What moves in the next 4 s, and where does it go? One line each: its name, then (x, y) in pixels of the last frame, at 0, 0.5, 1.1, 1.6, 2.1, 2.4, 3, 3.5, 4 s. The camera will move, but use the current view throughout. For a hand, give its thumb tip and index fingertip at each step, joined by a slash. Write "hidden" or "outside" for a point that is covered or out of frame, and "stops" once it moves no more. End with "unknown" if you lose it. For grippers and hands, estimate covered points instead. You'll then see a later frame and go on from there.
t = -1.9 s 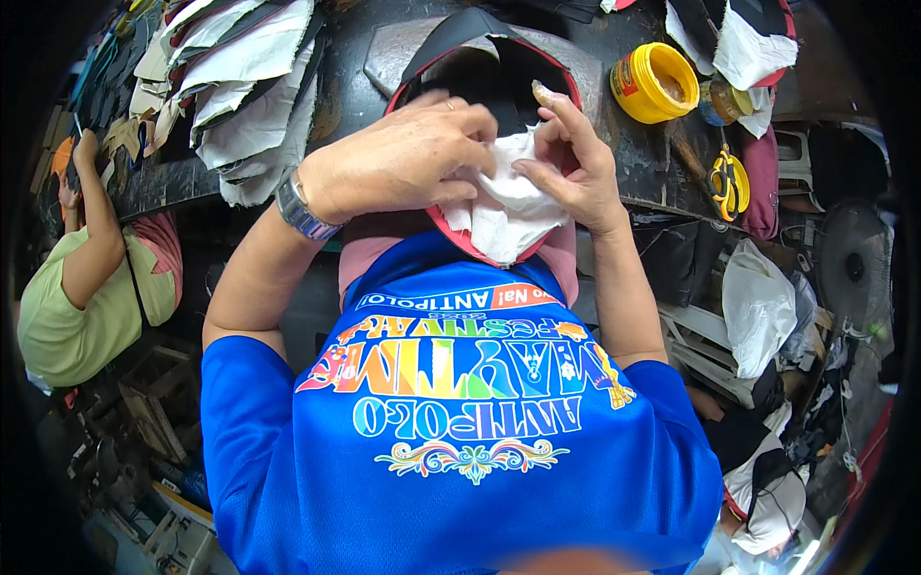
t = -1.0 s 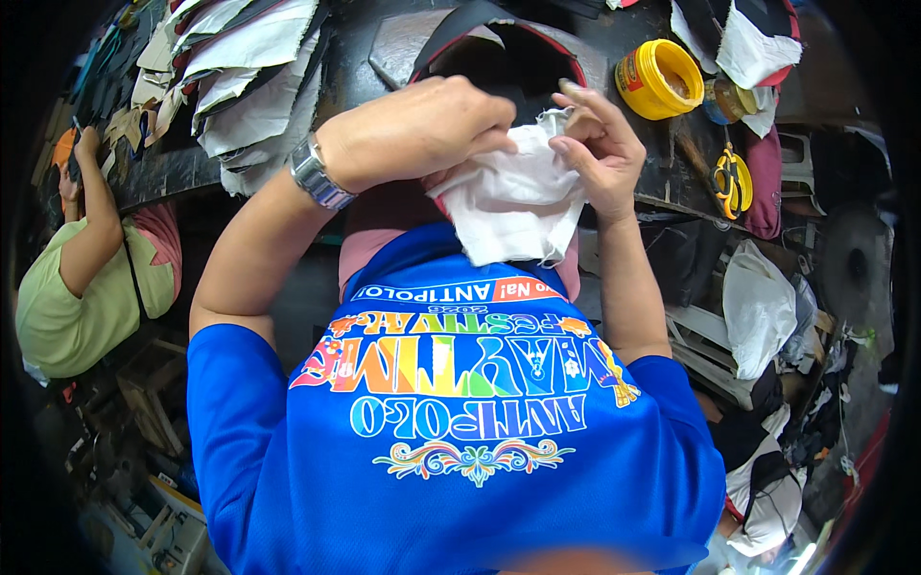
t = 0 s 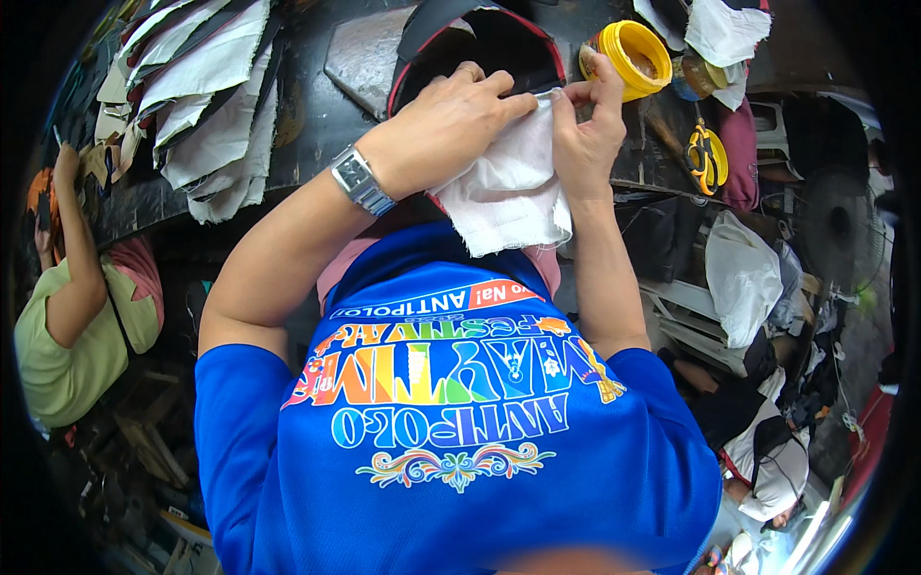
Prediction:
black and red shoe upper with white lining: (482, 115) (490, 113) (491, 116) (486, 117) (497, 116) (497, 113) (492, 57) (494, 66) (496, 86)
left hand: (487, 129)/(528, 97) (479, 128)/(539, 85) (479, 125)/(530, 74) (479, 128)/(528, 74) (479, 127)/(524, 72) (440, 145)/(500, 76) (436, 103)/(456, 94) (441, 131)/(456, 86) (447, 119)/(457, 102)
right hand: (558, 95)/(584, 54) (544, 122)/(565, 96) (532, 131)/(527, 101) (527, 133)/(538, 101) (635, 97)/(637, 85) (651, 44)/(646, 52) (658, 76)/(684, 116) (521, 160)/(510, 100) (515, 104)/(505, 62)

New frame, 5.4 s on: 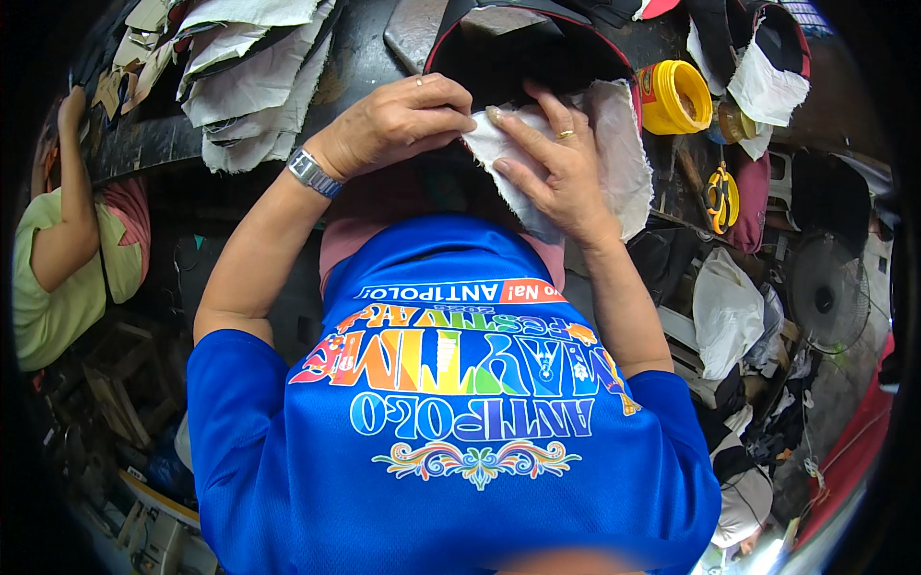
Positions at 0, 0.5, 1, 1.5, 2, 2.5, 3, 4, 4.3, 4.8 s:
black and red shoe upper with white lining: (535, 103) (531, 105) (513, 105) (605, 79) outside (692, 30) stops
black and red shoe upper with white lining: hidden hidden hidden hidden hidden hidden outside (547, 123) (526, 130) (528, 134)
left hand: (447, 134)/(469, 122) (424, 113)/(451, 90) (421, 99)/(447, 75) (406, 92)/(411, 74) (436, 117)/(444, 107) (451, 127)/(450, 113) (451, 122)/(449, 111) (534, 110)/(540, 59) (519, 100)/(493, 77) (527, 247)/(510, 231)
right hand: (500, 166)/(495, 116) (472, 181)/(464, 133) (541, 303)/(575, 212) (676, 145)/(755, 121) outside unknown

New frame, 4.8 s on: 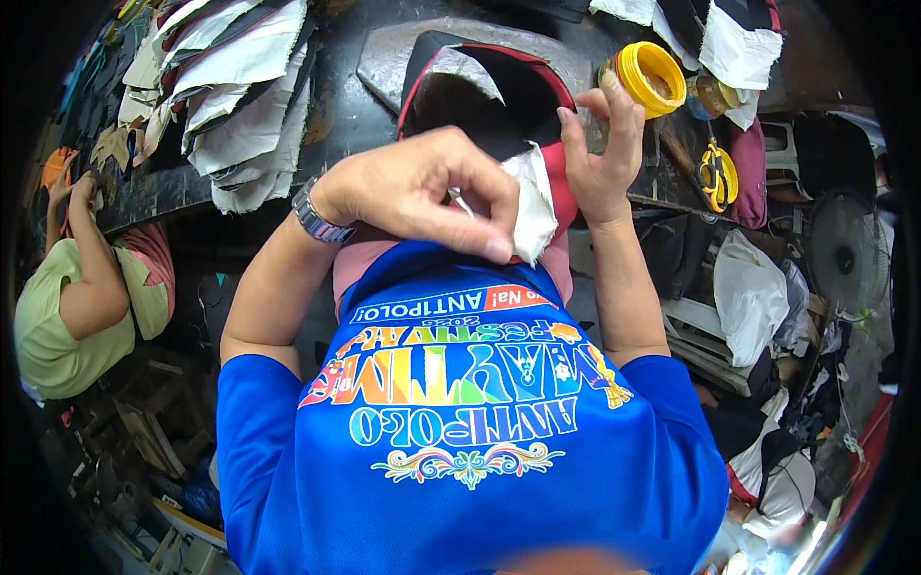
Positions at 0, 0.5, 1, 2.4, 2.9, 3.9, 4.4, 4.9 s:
left hand: (500, 249)/(486, 237) (480, 156)/(515, 107) (495, 156)/(533, 115) (508, 146)/(543, 115) (500, 153)/(561, 116) (485, 141)/(563, 104) (481, 144)/(560, 98) (480, 144)/(559, 97)
right hand: (562, 113)/(597, 74) (536, 174)/(565, 101) (539, 161)/(549, 116) (569, 120)/(610, 74) (661, 75)/(665, 64) (597, 136)/(606, 118) (544, 153)/(561, 120) (542, 158)/(536, 130)

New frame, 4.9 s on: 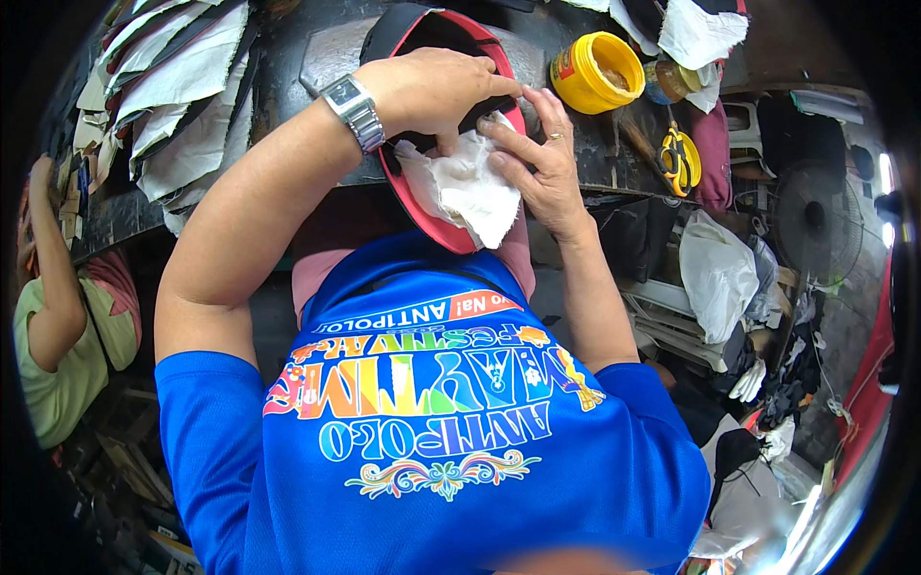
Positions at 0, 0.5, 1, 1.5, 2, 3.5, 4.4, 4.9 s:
black and red shoe upper with white lining: (453, 129) (448, 130) (455, 84) (455, 85) (451, 89) (439, 110) stops
left hand: (430, 143)/(511, 89) (432, 132)/(519, 54) (422, 82)/(451, 35) (401, 131)/(418, 92) (412, 133)/(427, 81) (372, 161)/(375, 147) (344, 106)/(338, 81) (347, 101)/(346, 77)
right hand: (495, 153)/(488, 125) (580, 135)/(596, 102) (600, 48)/(612, 52) (625, 92)/(645, 122) (473, 147)/(450, 88) (425, 179)/(415, 133) (398, 191)/(372, 156) (407, 184)/(364, 159)

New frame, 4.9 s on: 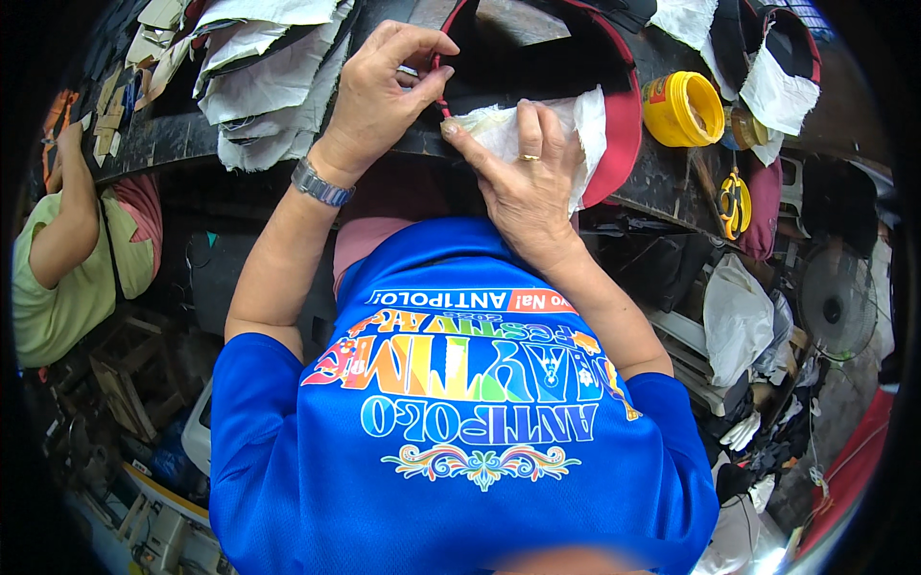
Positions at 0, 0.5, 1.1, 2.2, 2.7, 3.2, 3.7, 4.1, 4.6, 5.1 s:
black and red shoe upper with white lining: (540, 103) (545, 102) (545, 102) (811, 64) (784, 50) stops
stack of black and red shoe uppers: (625, 10) (625, 10) (625, 10) (625, 10) (625, 10) (625, 10) (625, 10) (625, 10) outside outside
left hand: (448, 71)/(456, 47) (455, 58)/(469, 32) (452, 61)/(458, 35) (442, 98)/(448, 83) (452, 112)/(459, 94) (463, 111)/(465, 89) (466, 111)/(466, 93) (501, 104)/(507, 91) (600, 21)/outside (568, 6)/outside
right hand: (484, 168)/(452, 133) (515, 206)/(519, 158) (446, 194)/(431, 162) (808, 95)/(855, 132) (765, 81)/(821, 107) unknown

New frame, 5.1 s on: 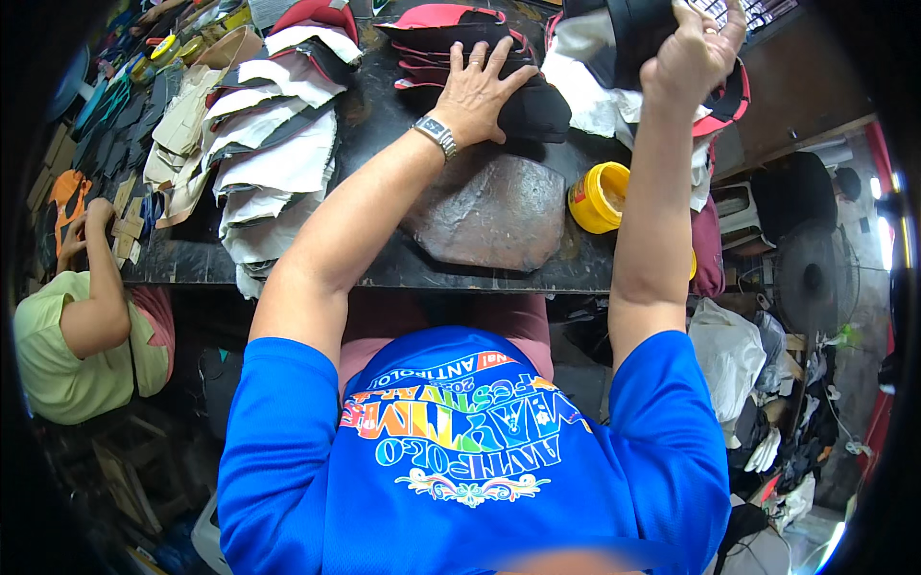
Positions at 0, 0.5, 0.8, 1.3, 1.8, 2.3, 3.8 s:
black and red shoe upper with white lining: (633, 36) (496, 176) (469, 187) (495, 239) (485, 243) (486, 244) (501, 246)
stack of black and red shoe uppers: (482, 79) (443, 57) (427, 81) (434, 121) stops
left hand: (500, 130)/(534, 65) (448, 93)/(463, 48) (391, 93)/(431, 53) (496, 211)/(500, 174) (471, 294)/(477, 285) (502, 283)/(506, 264) (504, 267)/(543, 224)
right hand: (688, 10)/outside (562, 213)/(621, 140) (566, 243)/(564, 170) (542, 217)/(588, 156) (534, 214)/(575, 162) (520, 257)/(554, 194) (634, 170)/(644, 185)

